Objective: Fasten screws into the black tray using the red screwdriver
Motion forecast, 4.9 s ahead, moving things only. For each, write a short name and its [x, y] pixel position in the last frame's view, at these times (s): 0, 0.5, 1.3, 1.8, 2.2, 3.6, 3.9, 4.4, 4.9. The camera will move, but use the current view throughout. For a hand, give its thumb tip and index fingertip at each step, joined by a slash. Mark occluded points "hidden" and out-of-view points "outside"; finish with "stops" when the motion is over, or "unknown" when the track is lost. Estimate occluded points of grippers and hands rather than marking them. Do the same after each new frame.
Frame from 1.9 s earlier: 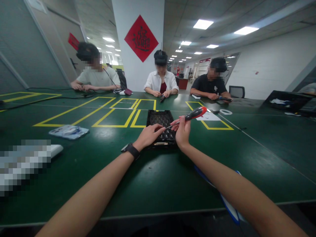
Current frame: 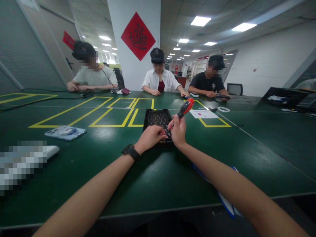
red and black screwdriver: [181, 113] [181, 114] [178, 113] [178, 114] [180, 114] [177, 112] [177, 112] [177, 112] [173, 111]
left hand: [168, 137]/[164, 136] [166, 128]/[165, 137] [163, 124]/[164, 137] [163, 124]/[164, 138] [164, 126]/[164, 139] [167, 136]/[166, 134] stops
right hand: [178, 117]/[174, 118] [176, 117]/[174, 118] [175, 117]/[172, 119] [174, 117]/[172, 119] [176, 117]/[174, 119] [173, 118]/[170, 115] stops

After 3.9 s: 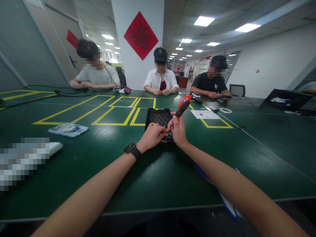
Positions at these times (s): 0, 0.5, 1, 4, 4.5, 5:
red and black screwdriver: [180, 112] [179, 111] [176, 110] [170, 111] [170, 111] [168, 107]

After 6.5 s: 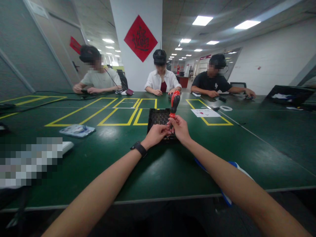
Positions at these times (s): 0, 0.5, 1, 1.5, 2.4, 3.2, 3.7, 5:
red and black screwdriver: [173, 112] [174, 113] [169, 113] [176, 112] [172, 113] [172, 112] [132, 98] [143, 122]
black plastic tray: [163, 126] [163, 126] [163, 126] [163, 126] [163, 126] [163, 126] [163, 126] [183, 121]
small beige metal strip: hidden hidden hidden hidden hidden hidden [160, 139] [189, 131]
left hand: [170, 133]/[170, 134] [171, 131]/[170, 130] [170, 130]/[171, 131] [172, 133]/[169, 130] [170, 130]/[170, 134] [170, 129]/[170, 132] [138, 115]/[142, 116] [144, 127]/[142, 132]
right hand: [171, 119]/[169, 120] [169, 120]/[171, 120] [169, 121]/[167, 119] [170, 121]/[173, 119] [170, 120]/[167, 120] [173, 120]/[169, 116] [181, 123]/[180, 118] [192, 113]/[192, 115]

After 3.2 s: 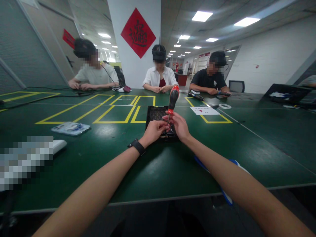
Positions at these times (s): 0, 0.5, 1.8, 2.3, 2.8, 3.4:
red and black screwdriver: [171, 109] [129, 94] [141, 119] stops
black plastic tray: [161, 124] [161, 124] [182, 119] [238, 132] [241, 134] [236, 134]
small beige metal strip: hidden [159, 137] [189, 129] [219, 138] [260, 152] [263, 153]
left hand: [169, 127]/[170, 130] [136, 111]/[140, 113] [142, 125]/[140, 130] stops
right hand: [172, 117]/[168, 113] [181, 120]/[180, 115] [191, 110]/[192, 112] [255, 130]/[256, 132] [253, 142]/[259, 145] [250, 149]/[256, 153]

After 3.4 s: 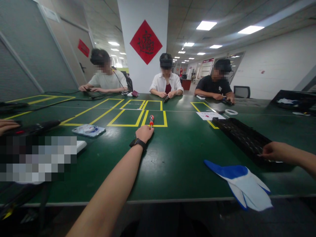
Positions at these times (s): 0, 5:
black plastic tray: [246, 140] [253, 141]
right hand: [261, 156]/[266, 160] [277, 153]/[271, 152]

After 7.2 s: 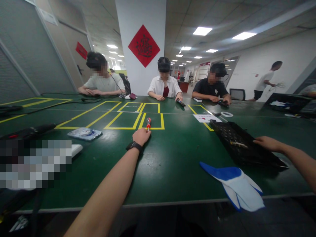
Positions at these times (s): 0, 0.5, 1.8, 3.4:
red and black screwdriver: [148, 125] [150, 125] [189, 120] [185, 133]
black plastic tray: [242, 144] [185, 131] [168, 137] [165, 134]
small beige metal strip: [238, 144] [182, 132] [167, 137] [162, 147]
left hand: [150, 131]/[148, 135] [151, 131]/[148, 135] [169, 137]/[165, 136] [152, 129]/[152, 123]
right hand: [259, 128]/[260, 139] [197, 126]/[199, 131] [187, 121]/[185, 126] [166, 148]/[165, 146]

